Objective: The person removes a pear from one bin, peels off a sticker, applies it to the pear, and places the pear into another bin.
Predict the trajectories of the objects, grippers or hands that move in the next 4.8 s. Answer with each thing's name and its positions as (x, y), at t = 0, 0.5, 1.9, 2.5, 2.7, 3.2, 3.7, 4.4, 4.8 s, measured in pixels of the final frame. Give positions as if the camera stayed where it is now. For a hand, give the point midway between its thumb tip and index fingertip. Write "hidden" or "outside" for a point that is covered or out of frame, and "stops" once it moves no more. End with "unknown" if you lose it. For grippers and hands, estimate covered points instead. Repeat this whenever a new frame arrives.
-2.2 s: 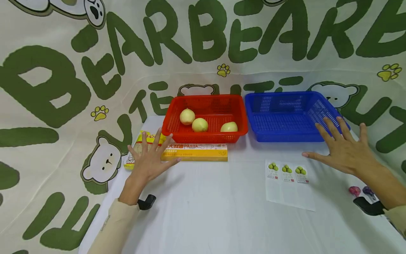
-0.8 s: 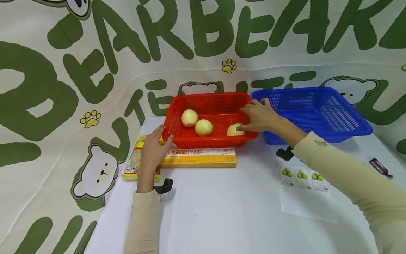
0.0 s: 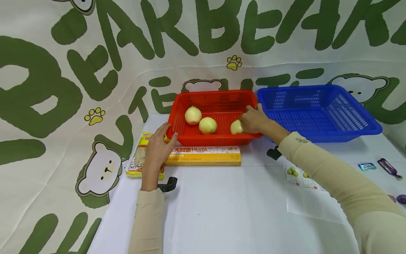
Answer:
pale yellow pear: (238, 128) (251, 116) (249, 181) stops
white sticker with pear picture: (292, 176) (292, 176) (292, 176) (292, 176) (292, 176) (292, 176) (292, 176) (302, 164) (287, 172)
left hand: (168, 128) (168, 128) (168, 127) (173, 127) (189, 129) (286, 169) (300, 197) (297, 193) (281, 170)
right hand: (236, 127) (248, 116) (245, 182) (246, 183) (253, 184) (297, 176) (300, 169) (311, 161) (295, 166)

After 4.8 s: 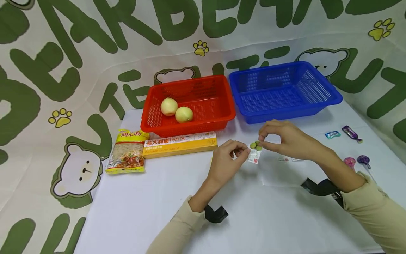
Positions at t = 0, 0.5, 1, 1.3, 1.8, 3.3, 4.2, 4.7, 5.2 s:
white sticker with pear picture: (254, 152) (229, 152) (223, 159) (222, 159) (225, 158) (225, 161) stops
left hand: (245, 150) (220, 153) (213, 162) (213, 157) (217, 154) (218, 157) (217, 156) (216, 153) (216, 152)
right hand: (258, 144) (233, 151) (226, 159) (224, 157) (220, 156) (221, 160) (220, 158) (221, 155) (223, 154)

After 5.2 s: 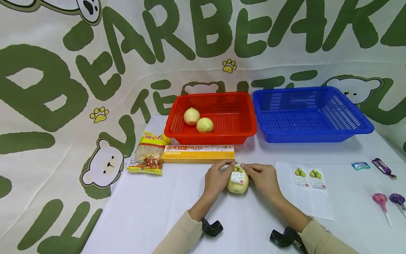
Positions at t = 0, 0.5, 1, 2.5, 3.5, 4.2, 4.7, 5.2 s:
pale yellow pear: (237, 181) (240, 179) (240, 178) (273, 110) (278, 109) (275, 113) stops
white sticker with pear picture: (238, 175) (241, 174) (240, 174) (274, 105) (281, 104) (277, 108) stops
left hand: (232, 164) (236, 171) (235, 178) (270, 108) (275, 108) (278, 93) (213, 114) (169, 129)
right hand: (239, 167) (239, 171) (239, 178) (364, 124) (358, 126) (359, 126) (365, 126) (365, 124)

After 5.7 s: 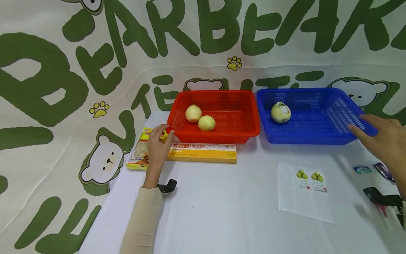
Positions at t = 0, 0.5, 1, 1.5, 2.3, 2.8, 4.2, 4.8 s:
pale yellow pear: (207, 123) (207, 123) (207, 123) (204, 124) (202, 125) (211, 123) (242, 178) (242, 182)
left hand: (165, 128) (166, 127) (167, 129) (166, 128) (166, 128) (166, 128) (166, 127) (283, 181)
right hand: (357, 120) (255, 103) (209, 118) (203, 122) (198, 126) (208, 123) (241, 181) (285, 177)

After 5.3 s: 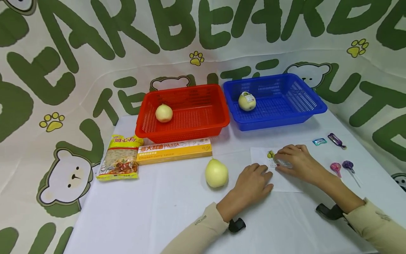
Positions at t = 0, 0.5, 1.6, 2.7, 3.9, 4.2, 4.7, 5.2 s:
white sticker with pear picture: (272, 159) (272, 159) (279, 152) (221, 163) (216, 166) stops
left hand: (270, 180) (269, 179) (267, 166) (211, 166) (209, 163) stops
right hand: (274, 163) (272, 153) (282, 146) (223, 162) (215, 165) (214, 165) (213, 164) (211, 162)

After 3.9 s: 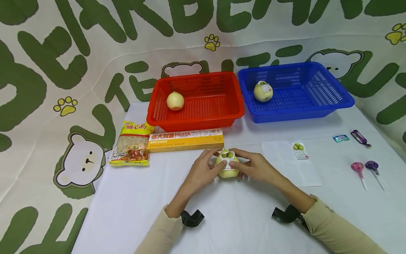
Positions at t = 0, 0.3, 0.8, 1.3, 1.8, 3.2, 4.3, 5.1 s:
pale yellow pear: (228, 165) (228, 166) (228, 165) (228, 165) (228, 166) (230, 166) (237, 145) (278, 77)
white sticker with pear picture: (228, 160) (229, 161) (229, 161) (227, 161) (227, 160) (231, 161) (234, 135) (278, 70)
left hand: (222, 157) (223, 156) (224, 156) (223, 155) (221, 155) (225, 163) (235, 145) (276, 74)
right hand: (227, 159) (226, 159) (225, 158) (223, 155) (223, 153) (228, 161) (318, 109) (345, 101)

